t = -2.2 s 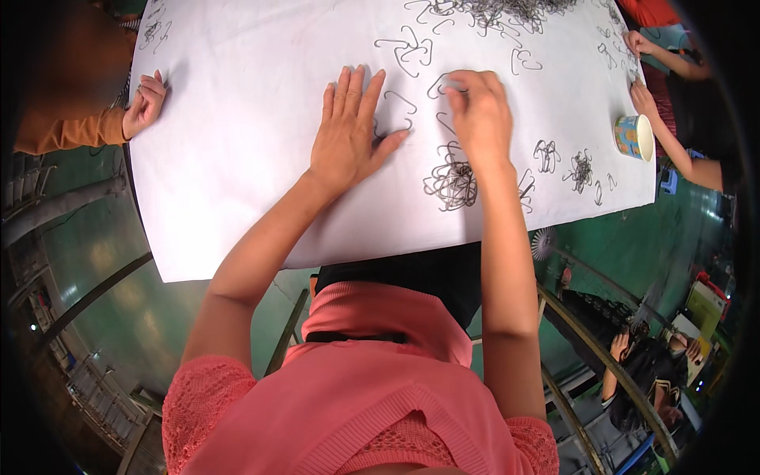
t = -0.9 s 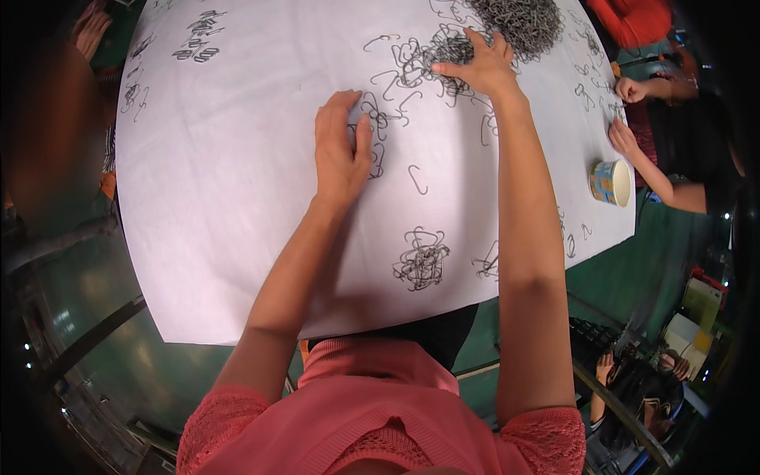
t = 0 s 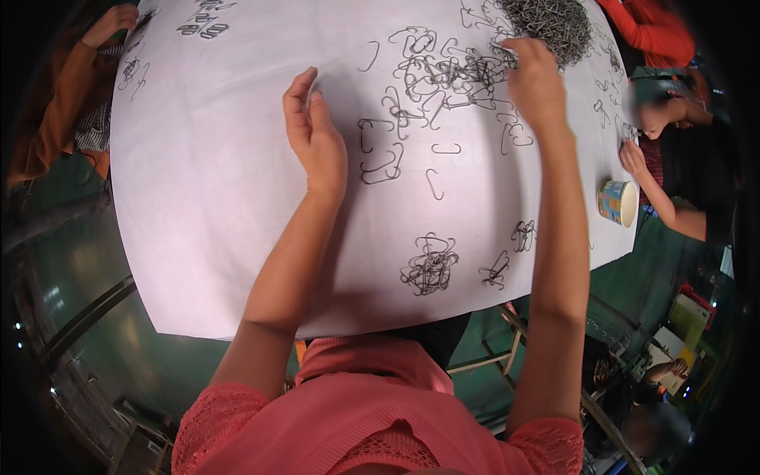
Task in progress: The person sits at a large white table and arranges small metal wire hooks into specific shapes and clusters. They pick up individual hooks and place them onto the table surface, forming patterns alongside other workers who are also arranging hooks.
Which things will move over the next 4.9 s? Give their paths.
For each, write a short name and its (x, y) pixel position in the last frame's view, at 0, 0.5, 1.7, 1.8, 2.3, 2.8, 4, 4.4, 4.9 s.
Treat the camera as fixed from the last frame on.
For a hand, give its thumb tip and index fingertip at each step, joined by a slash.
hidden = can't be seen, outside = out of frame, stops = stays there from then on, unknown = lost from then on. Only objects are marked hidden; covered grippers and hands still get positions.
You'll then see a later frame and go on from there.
tangled clump of wire hooks: (505, 59) (533, 74) stops
small bunch of wire hooks: hidden hidden (377, 142) (387, 147) (402, 161) (396, 155) (285, 113) (280, 111) (272, 102)
left hand: (319, 95)/(316, 72) (306, 88)/(299, 65) (369, 105)/(388, 92) (384, 114)/(403, 103) (406, 127)/(424, 121) (384, 119)/(411, 113) (274, 90)/(281, 75) (264, 90)/(274, 77) (265, 84)/(273, 69)
right hand: (516, 67)/(507, 48) (381, 66)/(384, 58) (500, 148)/(503, 154) (498, 146)/(503, 152) (493, 141)/(499, 142) (451, 133)/(453, 131) (378, 139)/(377, 125) (437, 97)/(437, 94) (485, 175)/(481, 179)

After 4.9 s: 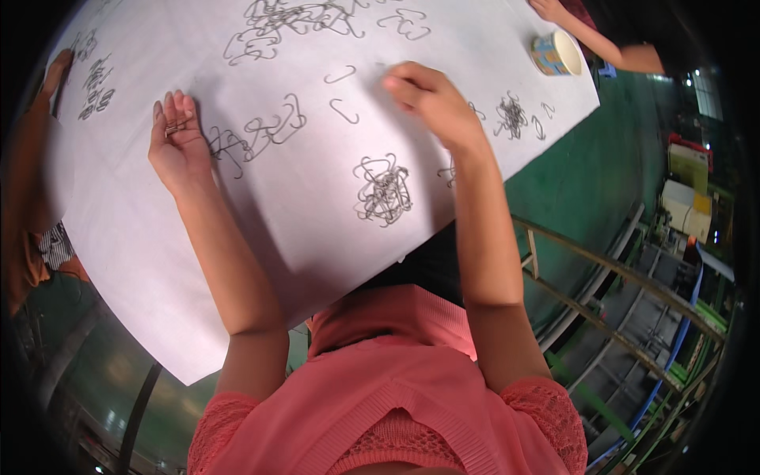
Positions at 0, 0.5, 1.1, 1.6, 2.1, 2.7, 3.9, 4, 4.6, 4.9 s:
small bunch of wire hooks: (176, 127) (179, 118) (160, 133) (149, 154) (151, 148) (153, 149) (163, 134) (163, 134) (162, 129) (167, 118)
left hand: (161, 115)/(164, 100) (163, 107)/(169, 93) (134, 143)/(142, 116) (127, 162)/(128, 137) (128, 157)/(131, 131) (131, 155)/(135, 129) (139, 139)/(148, 111) (140, 138)/(148, 111) (138, 134)/(146, 111) (142, 122)/(154, 97)
right hand: (391, 81)/(392, 88) (485, 136)/(488, 135) (448, 153)/(449, 135) (308, 110)/(286, 103) (301, 42)/(291, 26) outside (271, 34)/(269, 29) (271, 34)/(269, 29) (235, 61)/(234, 60) (357, 58)/(361, 54)

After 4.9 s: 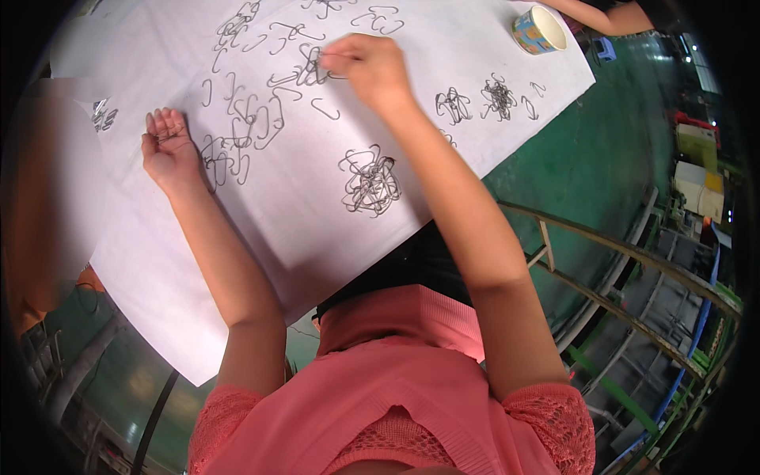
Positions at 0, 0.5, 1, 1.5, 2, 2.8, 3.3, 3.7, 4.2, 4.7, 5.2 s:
right hand: (329, 58)/(333, 54) (396, 93)/(394, 73) (363, 65)/(354, 54) (325, 65)/(321, 46) (262, 27)/(255, 14) outside outside (318, 31)/(314, 13) (260, 76)/(258, 53) (381, 55)/(373, 46) (328, 51)/(313, 43)

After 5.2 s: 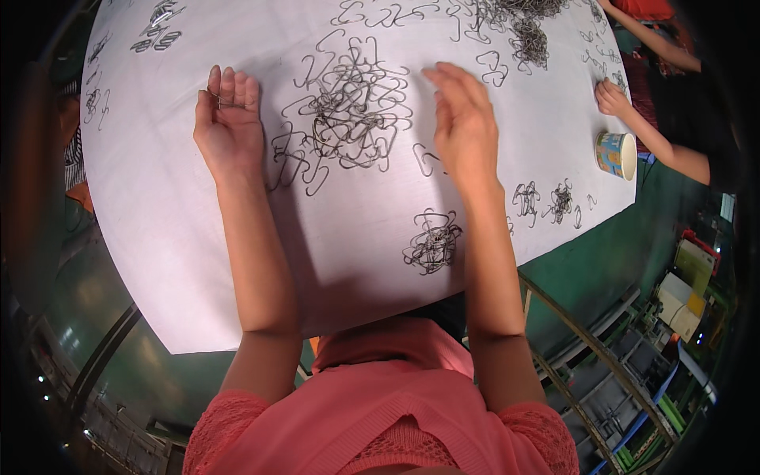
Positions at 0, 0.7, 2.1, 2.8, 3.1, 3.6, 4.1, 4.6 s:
right hand: (455, 95)/(445, 79) (534, 145)/(539, 145) (381, 45)/(380, 43) (379, 69)/(379, 61) (358, 97)/(359, 82) (461, 87)/(468, 71) (460, 22)/(462, 18) (460, 14)/(465, 10)

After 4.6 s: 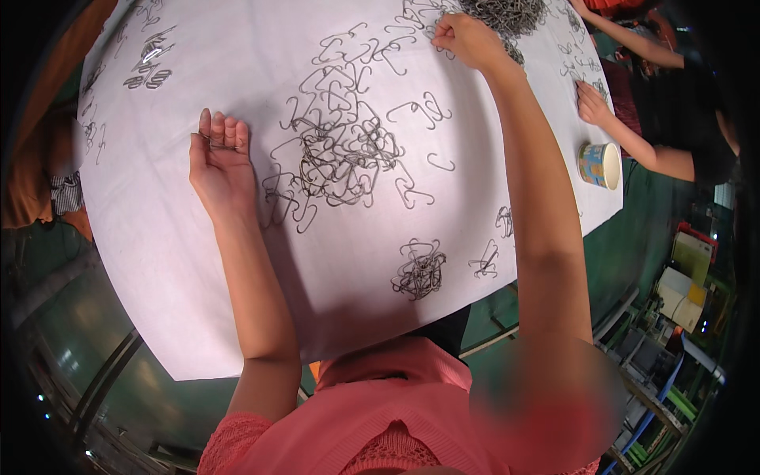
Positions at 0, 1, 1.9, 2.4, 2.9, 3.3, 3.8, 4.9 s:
tangled clump of wire hooks: (513, 53) (513, 53) (504, 55) (490, 55) (487, 58) (485, 60) (482, 63) (480, 30)
small bunch of wire hooks: (221, 145) hidden (224, 148) (223, 147) (224, 147) (223, 149) (352, 157) (234, 130)
left hand: (193, 137)/(209, 112) (188, 125)/(204, 103) (193, 138)/(210, 115) (193, 139)/(210, 115) (194, 137)/(211, 114) (195, 138)/(211, 114) (332, 122)/(356, 108) (196, 132)/(202, 106)
right hand: (438, 41)/(443, 36) (553, 208)/(555, 202) (494, 58)/(512, 47) (514, 49)/(514, 45) (443, 49)/(454, 51) (465, 66)/(467, 63) (478, 100)/(478, 92) (499, 29)/(498, 21)

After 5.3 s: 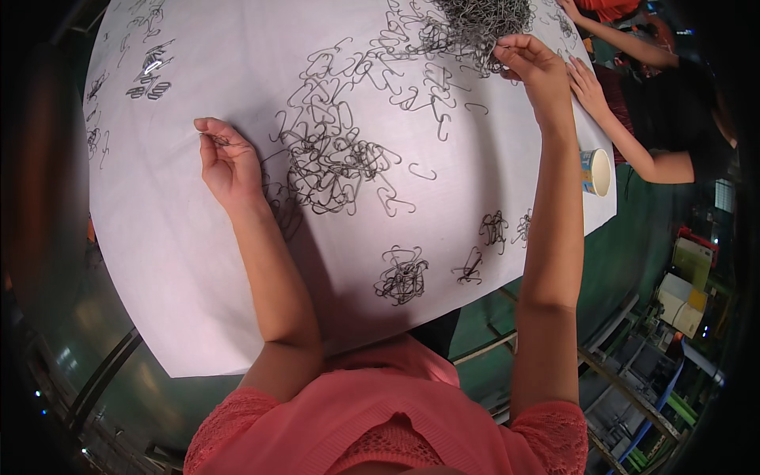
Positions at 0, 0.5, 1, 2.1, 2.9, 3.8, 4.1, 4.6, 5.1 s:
tangled clump of wire hooks: (481, 57) (515, 92) (515, 92) (489, 93) (538, 91) hidden hidden hidden hidden
small bunch of wire hooks: (221, 142) (230, 154) (232, 145) (236, 146) (241, 145) (243, 143) (298, 143) (344, 152) (330, 149)
left hand: (202, 138)/(196, 126) (207, 132)/(200, 116) (209, 128)/(211, 108) (212, 128)/(216, 109) (215, 126)/(219, 108) (220, 124)/(224, 103) (271, 113)/(289, 89) (319, 113)/(349, 97) (300, 116)/(326, 94)
right hand: (508, 45)/(507, 37) (528, 92)/(536, 79) (419, 121)/(427, 120) (518, 82)/(515, 75) (566, 96)/(565, 88) (519, 124)/(522, 126) (519, 123)/(527, 128) (511, 117)/(513, 115) (421, 66)/(438, 51)

